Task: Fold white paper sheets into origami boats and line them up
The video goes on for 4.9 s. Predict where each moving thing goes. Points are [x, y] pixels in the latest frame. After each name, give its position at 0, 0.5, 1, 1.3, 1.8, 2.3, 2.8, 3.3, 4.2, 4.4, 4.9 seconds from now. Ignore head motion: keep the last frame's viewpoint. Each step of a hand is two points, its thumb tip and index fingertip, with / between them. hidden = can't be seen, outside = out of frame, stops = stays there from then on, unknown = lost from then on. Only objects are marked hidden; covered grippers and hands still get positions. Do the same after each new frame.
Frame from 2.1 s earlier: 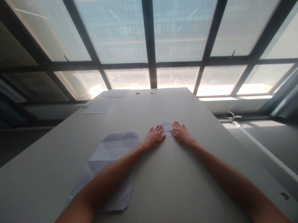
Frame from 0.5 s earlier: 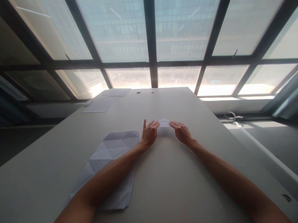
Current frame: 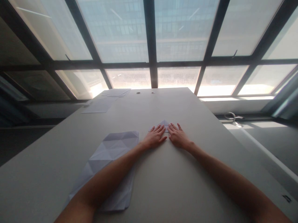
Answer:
left hand: [167, 137]/[167, 128] [166, 136]/[165, 127] [162, 132]/[156, 125] [158, 130]/[158, 124] [160, 131]/[162, 124] [160, 130]/[162, 124] [154, 125]/[156, 120] [160, 127]/[159, 122] [159, 127]/[159, 127] [158, 127]/[159, 126] [159, 126]/[160, 130]
right hand: [170, 135]/[166, 127] [167, 134]/[168, 126] [171, 131]/[173, 124] [171, 131]/[171, 126] [170, 132]/[172, 125] [171, 130]/[171, 128] [176, 126]/[175, 126] stops

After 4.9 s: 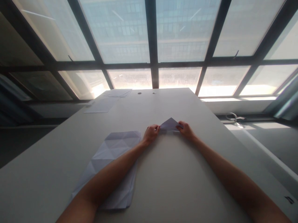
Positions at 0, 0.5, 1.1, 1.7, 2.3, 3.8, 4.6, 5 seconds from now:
left hand: [160, 126]/[161, 130] [160, 128]/[161, 129] [156, 127]/[158, 124] [161, 127]/[162, 127] [159, 129]/[161, 129] [158, 127]/[159, 125] stops

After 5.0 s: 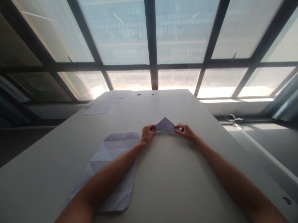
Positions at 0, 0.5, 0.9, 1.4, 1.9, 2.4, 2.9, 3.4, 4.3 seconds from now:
small folded white paper: [165, 125] [166, 125] [166, 124] [167, 124] [167, 124] [169, 127] [170, 132] [170, 138] [169, 136]
left hand: [156, 128]/[158, 126] [156, 128]/[157, 125] [157, 128]/[159, 126] [158, 128]/[159, 125] [158, 128]/[159, 126] [161, 133]/[161, 122] [167, 142]/[169, 142] [169, 146]/[173, 133] [169, 143]/[170, 132]
right hand: [175, 131]/[173, 129] [178, 128]/[176, 129] [179, 125]/[180, 122] [179, 125]/[177, 124] [179, 125]/[178, 125] [181, 124]/[180, 122] [180, 127]/[178, 125] [171, 131]/[168, 130] [174, 131]/[173, 123]

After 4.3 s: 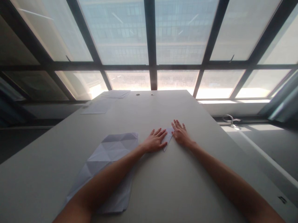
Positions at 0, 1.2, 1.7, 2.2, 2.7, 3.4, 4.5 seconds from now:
left hand: [168, 143]/[168, 132] [161, 138]/[163, 130] [161, 135]/[164, 130] [159, 136]/[164, 132] [162, 138]/[167, 137] [162, 136]/[164, 130] [158, 131]/[163, 126]
right hand: [173, 132]/[172, 124] [164, 141]/[161, 132] [160, 152]/[156, 144] [167, 136]/[165, 130] [173, 131]/[172, 129] [167, 136]/[169, 131] [171, 131]/[167, 131]

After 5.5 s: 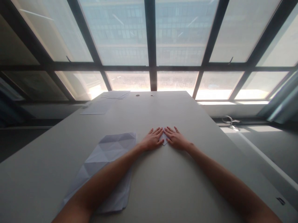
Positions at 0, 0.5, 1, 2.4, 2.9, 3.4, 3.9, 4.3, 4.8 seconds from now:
left hand: [164, 140]/[165, 130] [164, 139]/[166, 131] [165, 140]/[164, 129] [165, 142]/[163, 136] [161, 132]/[161, 135] [159, 131]/[159, 133] [158, 133]/[163, 132] [163, 139]/[166, 130] [165, 139]/[163, 129]
right hand: [166, 139]/[162, 130] [167, 136]/[163, 129] [166, 140]/[161, 131] [172, 134]/[166, 132] [173, 134]/[169, 134] [171, 131]/[169, 131] [171, 133]/[168, 132] [165, 137]/[163, 130] [164, 138]/[164, 130]

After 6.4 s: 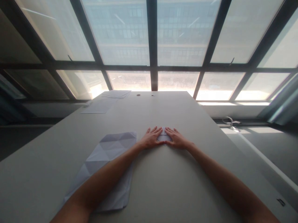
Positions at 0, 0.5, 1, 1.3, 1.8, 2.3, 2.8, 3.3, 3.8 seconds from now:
left hand: [165, 142]/[164, 129] [164, 142]/[163, 129] [162, 132]/[163, 132] [159, 130]/[163, 128] [164, 140]/[164, 129] [161, 136]/[164, 130] [163, 137]/[163, 129] [163, 136]/[162, 131] [161, 132]/[165, 128]
right hand: [165, 142]/[164, 130] [165, 142]/[164, 129] [168, 132]/[165, 132] [170, 132]/[163, 128] [167, 139]/[163, 130] [161, 140]/[161, 131] [166, 137]/[168, 128] [167, 136]/[167, 131] [169, 132]/[169, 123]

